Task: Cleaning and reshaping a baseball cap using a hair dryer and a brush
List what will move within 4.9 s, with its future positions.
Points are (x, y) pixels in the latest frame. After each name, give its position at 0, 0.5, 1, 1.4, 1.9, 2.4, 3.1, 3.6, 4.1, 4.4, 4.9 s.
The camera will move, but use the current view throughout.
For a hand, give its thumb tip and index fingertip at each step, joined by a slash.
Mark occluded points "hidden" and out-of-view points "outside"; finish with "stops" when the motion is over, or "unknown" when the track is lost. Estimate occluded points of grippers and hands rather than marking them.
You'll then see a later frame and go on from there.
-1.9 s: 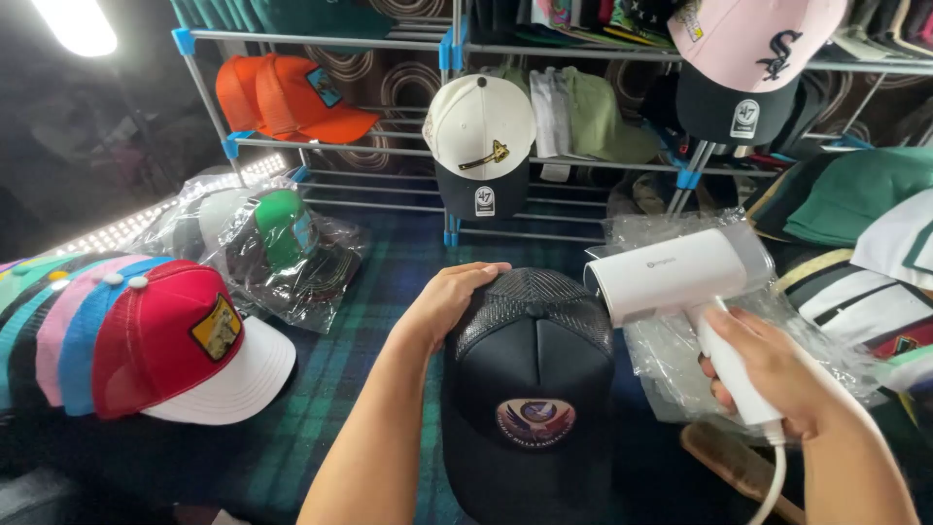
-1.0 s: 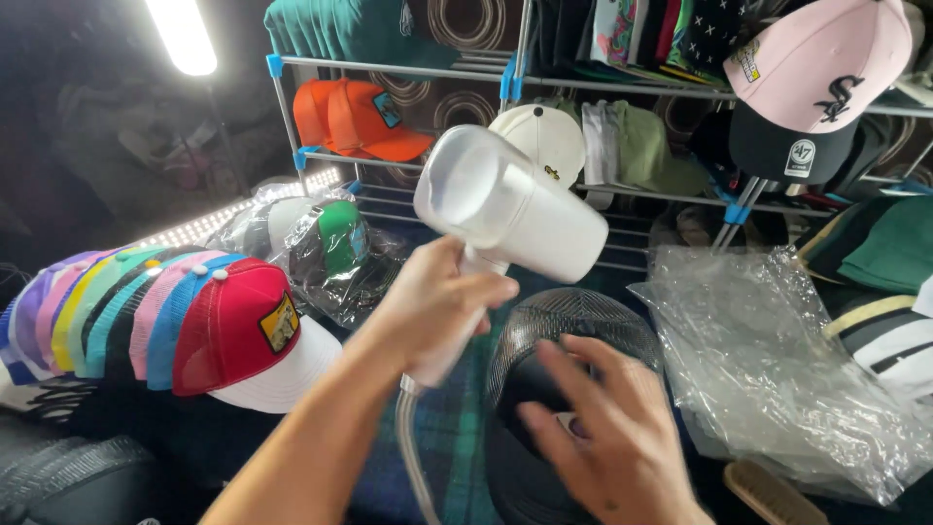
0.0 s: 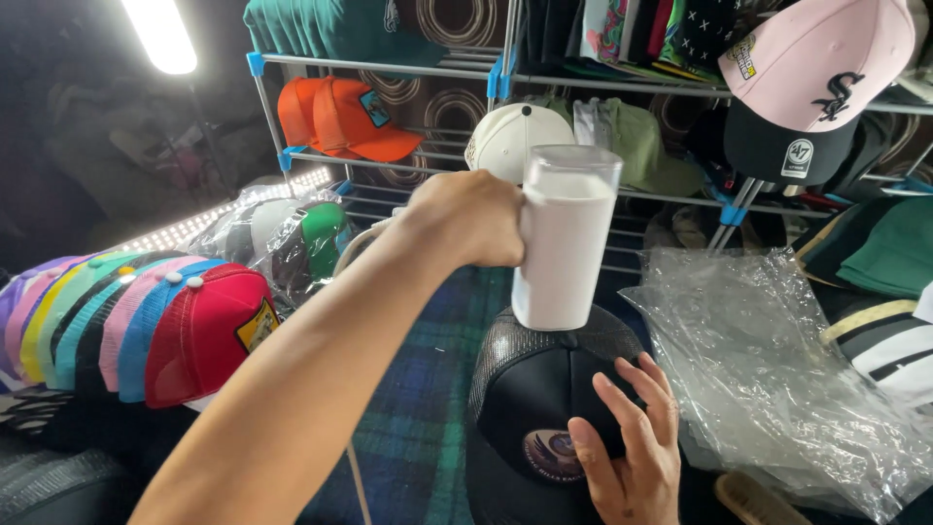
white hair dryer: (561, 241) (614, 233) (440, 267) (521, 251) (399, 361) (412, 356) (628, 249) (589, 226) (420, 331) (418, 322) (523, 255)
left hand: (501, 243)/(504, 236) (560, 234)/(562, 223) (413, 297)/(406, 289) (453, 279)/(458, 273) (394, 400)/(377, 409) (412, 398)/(402, 401) (571, 258)/(567, 245) (537, 234)/(533, 232) (408, 373)/(401, 373) (399, 362)/(394, 357) (450, 282)/(465, 279)
right hand: (580, 425)/(598, 382) (582, 422)/(599, 386) (591, 411)/(598, 379) (577, 369)/(572, 338) (581, 368)/(575, 338) (581, 369)/(575, 339) (596, 378)/(593, 363) (604, 384)/(600, 366) stops

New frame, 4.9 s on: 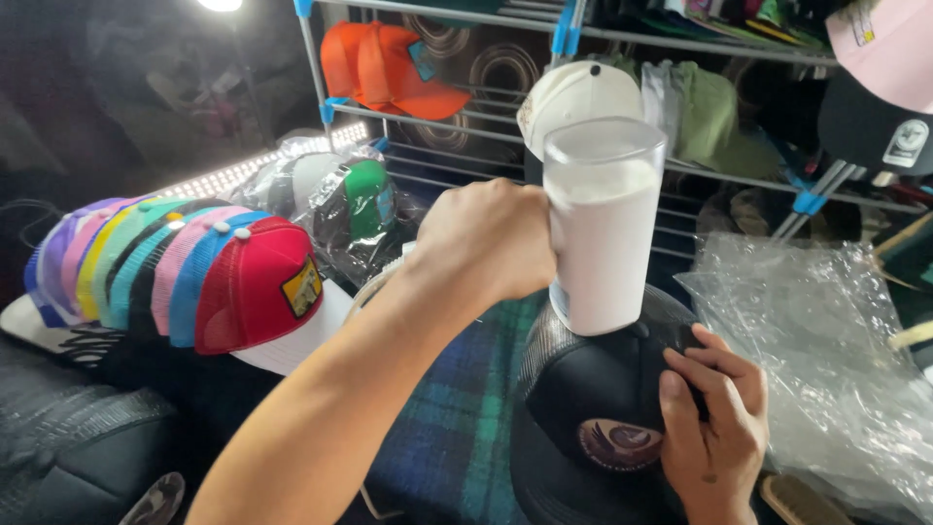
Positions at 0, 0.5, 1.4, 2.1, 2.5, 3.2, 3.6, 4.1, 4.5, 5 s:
white hair dryer: (601, 230) (468, 315) (607, 356) (730, 239) (676, 227) (674, 215) (803, 319) (740, 254) (653, 212) (868, 359)
black mesh cap with round patch: (605, 397) (616, 394) (721, 354) (622, 381) (618, 381) (627, 368) (624, 372) (615, 381) (617, 394) (615, 381)
left hand: (518, 255)/(529, 252) (451, 357)/(450, 335) (688, 520)/(664, 420) (675, 452)/(681, 438) (671, 448)/(679, 436) (689, 438)/(680, 400) stops
right hand: (673, 375)/(672, 355) (679, 376)/(672, 356) (656, 515)/(667, 393) (777, 286)/(760, 215) (727, 258)/(695, 197) (714, 218)/(720, 249) (847, 342)/(821, 363) (782, 302)/(784, 251) (691, 232)/(701, 226) (883, 415)/(879, 409)

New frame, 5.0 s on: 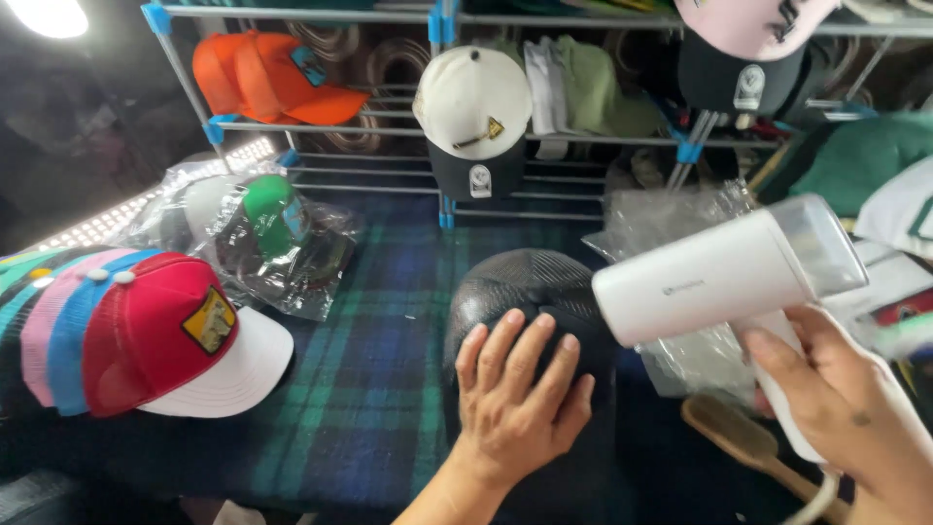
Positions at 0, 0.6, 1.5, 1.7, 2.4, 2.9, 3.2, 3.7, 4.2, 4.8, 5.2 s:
white hair dryer: (729, 277) (726, 300) outside (263, 461) (314, 362) (266, 451) stops
black mesh cap with round patch: (528, 343) (530, 336) (534, 375) (534, 375) (534, 375) (534, 375) (528, 373) (530, 371) (531, 362) (529, 382) (533, 404)
wooden brush: (758, 449) (758, 449) (758, 449) (758, 449) (747, 455) (548, 355) (581, 271) (610, 284) (611, 295) (571, 260) (613, 257)
left hand: (587, 376)/(574, 343) (587, 377)/(575, 344) outside (386, 440)/(398, 434) (340, 356)/(331, 388) (510, 446)/(458, 395) (514, 452)/(452, 393) (476, 447)/(449, 402) (463, 389)/(442, 354) (473, 454)/(443, 414) (476, 446)/(436, 397)
right hand: (750, 323)/(751, 319) (738, 354)/(735, 352) (522, 520)/(543, 434) outside/(536, 491) (780, 508)/(780, 479) (608, 404)/(591, 346) (623, 294)/(609, 262) (623, 284)/(603, 277) (608, 334)/(616, 313) (609, 294)/(594, 261) (657, 312)/(644, 271)

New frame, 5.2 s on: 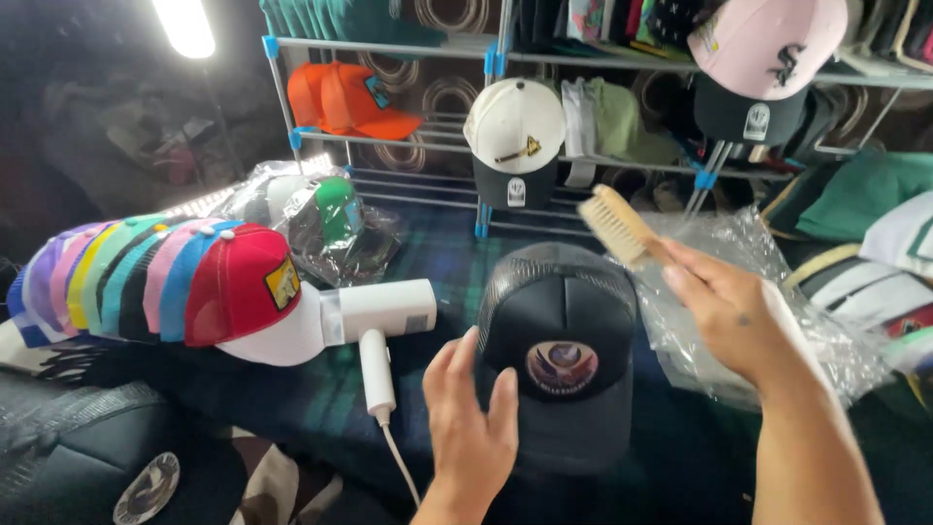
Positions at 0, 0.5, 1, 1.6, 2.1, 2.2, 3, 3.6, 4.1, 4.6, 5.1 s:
black mesh cap with round patch: (558, 350) (583, 347) (585, 350) (515, 312) (549, 344) (549, 339) (547, 340) (542, 340) (545, 349) (548, 350) (544, 343)
wooden brush: (630, 236) (643, 313) (644, 309) (597, 253) (549, 231) (520, 245) (469, 293) (458, 313) (457, 354) (453, 328) (453, 321)
left hand: (508, 382)/(477, 340) (582, 332)/(565, 292) (580, 334)/(569, 297) (598, 293)/(581, 245) (497, 239)/(519, 242) (478, 256)/(485, 267) (451, 290)/(458, 294) (431, 322)/(438, 310) (457, 374)/(446, 346) (448, 361)/(446, 326) (432, 349)/(441, 338)
right hand: (667, 283)/(656, 254) (671, 347)/(662, 325) (669, 379)/(670, 342) (586, 361)/(602, 310) (554, 353)/(560, 325) stops

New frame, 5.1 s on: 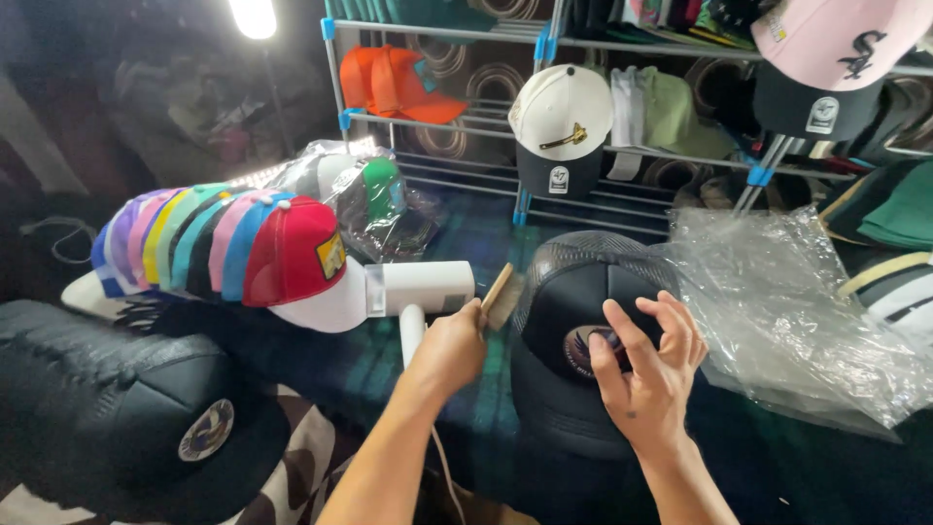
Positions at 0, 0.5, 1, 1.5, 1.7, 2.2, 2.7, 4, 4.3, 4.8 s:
black mesh cap with round patch: (586, 328) (593, 337) (616, 307) (600, 316) (594, 328) (587, 347) (595, 333) (591, 336) stops
wooden brush: (496, 303) (491, 324) (584, 299) (672, 282) (659, 263) (665, 315) (520, 397) (796, 374) (653, 327) (822, 466)
left hand: (472, 332)/(481, 322) (490, 360)/(477, 332) (608, 337)/(600, 332) (617, 354)/(597, 315) (584, 376)/(550, 328) (526, 391)/(533, 385) (513, 421)/(518, 417) (544, 420)/(555, 405) stops
right hand: (600, 343)/(605, 318) (597, 352)/(605, 324) (643, 348)/(618, 298) (666, 287)/(670, 295) (711, 293)/(699, 276) (698, 377)/(700, 346) (556, 434)/(553, 395) (787, 433)/(807, 415) (679, 388)/(680, 373) outside/(870, 508)

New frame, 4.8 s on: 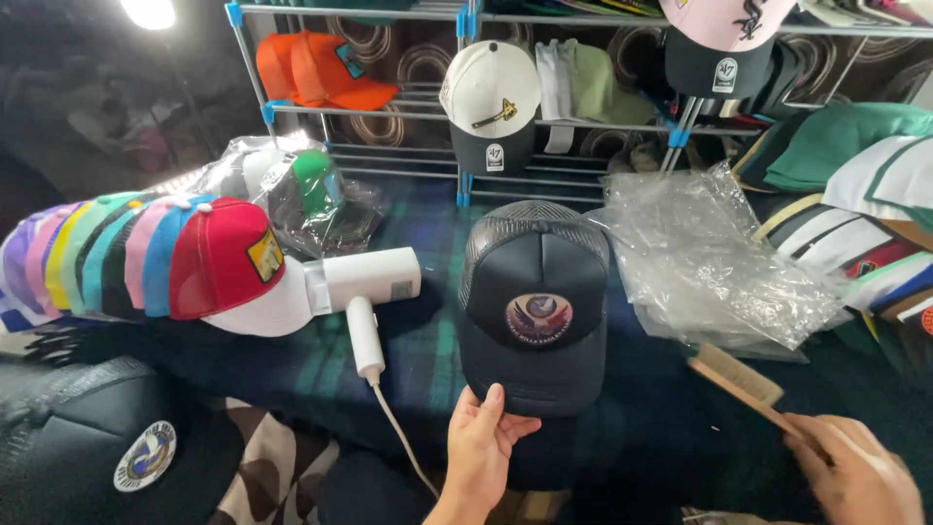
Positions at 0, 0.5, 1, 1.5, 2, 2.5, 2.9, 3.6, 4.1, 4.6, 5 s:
black mesh cap with round patch: (535, 303) (537, 306) (539, 305) (543, 294) (521, 231) (539, 209) (544, 347) (550, 369) (563, 372) (554, 367) (558, 378)
left hand: (496, 386)/(505, 374) (500, 387)/(504, 379) (480, 312)/(451, 289) (493, 285)/(465, 271) (482, 220)/(465, 222) (487, 215)/(436, 180) (484, 344)/(481, 315) (469, 332)/(459, 333) (492, 328)/(487, 326) (481, 318)/(473, 323) (528, 297)/(524, 275)
right hand: (789, 448)/(789, 424) (802, 425)/(789, 400) (621, 289)/(606, 272) (614, 268)/(582, 274) (565, 185)/(562, 198) (617, 200)/(626, 173) (606, 351)/(603, 306) (610, 355)/(623, 326) (623, 349)/(640, 324) (628, 338)/(609, 316) (615, 338)/(599, 314)

